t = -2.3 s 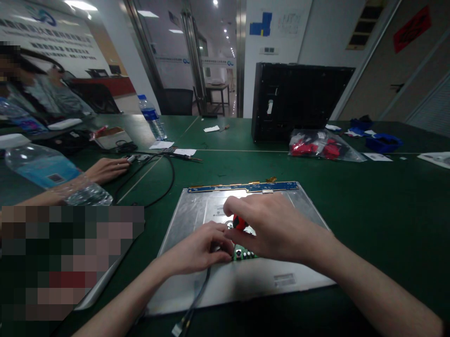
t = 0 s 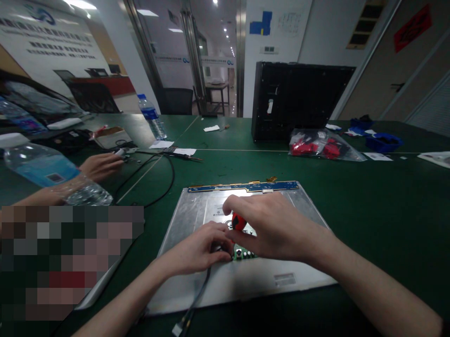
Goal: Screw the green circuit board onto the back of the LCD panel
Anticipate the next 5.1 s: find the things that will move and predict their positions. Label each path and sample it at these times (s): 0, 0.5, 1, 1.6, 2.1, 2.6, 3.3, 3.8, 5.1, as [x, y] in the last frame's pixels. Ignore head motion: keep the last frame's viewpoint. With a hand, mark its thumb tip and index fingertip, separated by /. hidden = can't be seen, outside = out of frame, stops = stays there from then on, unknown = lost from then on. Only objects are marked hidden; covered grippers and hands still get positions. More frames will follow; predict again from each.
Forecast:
right hand: [232, 231]/[231, 221] [233, 232]/[230, 222] [231, 234]/[231, 220] [231, 231]/[230, 221] [233, 233]/[233, 225] [229, 232]/[231, 223] [227, 236]/[228, 226] [225, 236]/[230, 221] [236, 232]/[237, 217]

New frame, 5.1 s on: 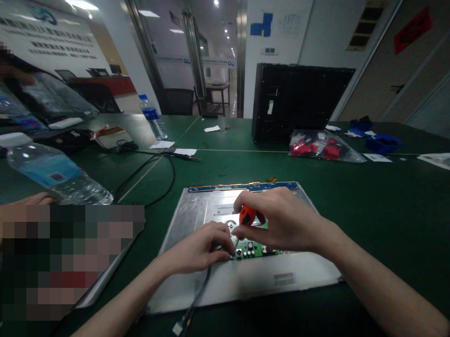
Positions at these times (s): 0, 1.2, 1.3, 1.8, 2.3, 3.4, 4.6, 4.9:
orange and black screwdriver: [245, 219] [238, 226] [238, 226] [305, 208] [316, 231] [311, 241] [306, 217] [286, 185]
left hand: [229, 258]/[233, 258] [228, 256]/[230, 257] [228, 257]/[230, 256] [230, 246]/[230, 248] [220, 220]/[222, 203] [226, 218]/[223, 221] [263, 223]/[266, 226] [259, 225]/[263, 227]
right hand: [237, 232]/[237, 217] [226, 239]/[227, 227] [225, 240]/[230, 225] [285, 189]/[289, 188] [299, 208]/[299, 211] [292, 217]/[293, 220] [290, 189]/[291, 192] [271, 169]/[281, 169]

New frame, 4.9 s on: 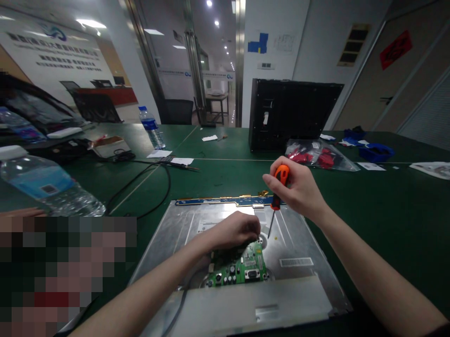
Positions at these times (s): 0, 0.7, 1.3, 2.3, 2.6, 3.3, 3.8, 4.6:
orange and black screwdriver: [277, 198] [278, 202] [281, 202] [268, 209] [265, 210] [267, 212] [268, 214] [269, 216]
right hand: [262, 182]/[272, 182] [262, 200]/[271, 195] [264, 199]/[273, 193] [256, 213]/[262, 202] [254, 217]/[259, 206] [267, 214]/[263, 207] [266, 217]/[264, 212] [262, 223]/[266, 217]

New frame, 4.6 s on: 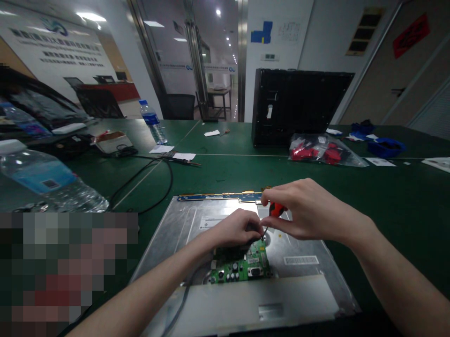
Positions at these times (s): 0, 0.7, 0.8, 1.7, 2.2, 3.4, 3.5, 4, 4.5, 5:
right hand: [266, 221]/[270, 214] [271, 214]/[267, 209] [267, 212]/[269, 206] [271, 212]/[267, 207] [269, 214]/[269, 208] [273, 218]/[269, 213] [269, 214]/[269, 208] [268, 214]/[268, 207] [269, 217]/[269, 208] [269, 220]/[268, 210]

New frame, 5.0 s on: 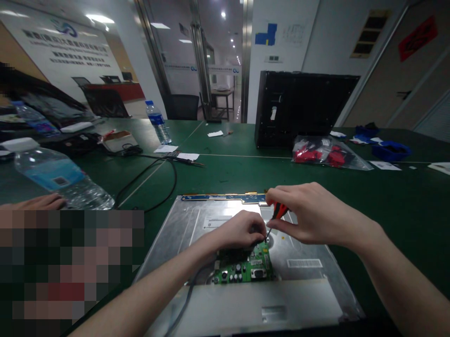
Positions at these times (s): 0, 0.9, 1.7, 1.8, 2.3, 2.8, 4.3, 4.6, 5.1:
right hand: [274, 222]/[272, 212] [271, 219]/[270, 209] [277, 218]/[270, 211] [274, 217]/[272, 208] [274, 215]/[274, 204] [272, 216]/[277, 208] [272, 211]/[279, 209] [272, 219]/[274, 207] [272, 219]/[274, 209]

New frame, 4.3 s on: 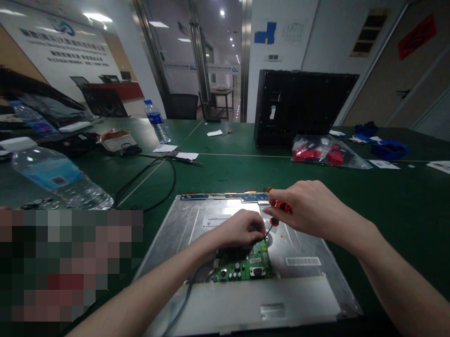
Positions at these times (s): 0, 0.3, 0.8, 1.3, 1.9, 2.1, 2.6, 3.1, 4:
right hand: [271, 209]/[278, 208] [270, 218]/[272, 206] [271, 218]/[272, 207] [273, 219]/[271, 209] [271, 214]/[277, 211] [277, 218]/[271, 208] [273, 218]/[269, 205] [268, 217]/[271, 205] [269, 217]/[266, 202]

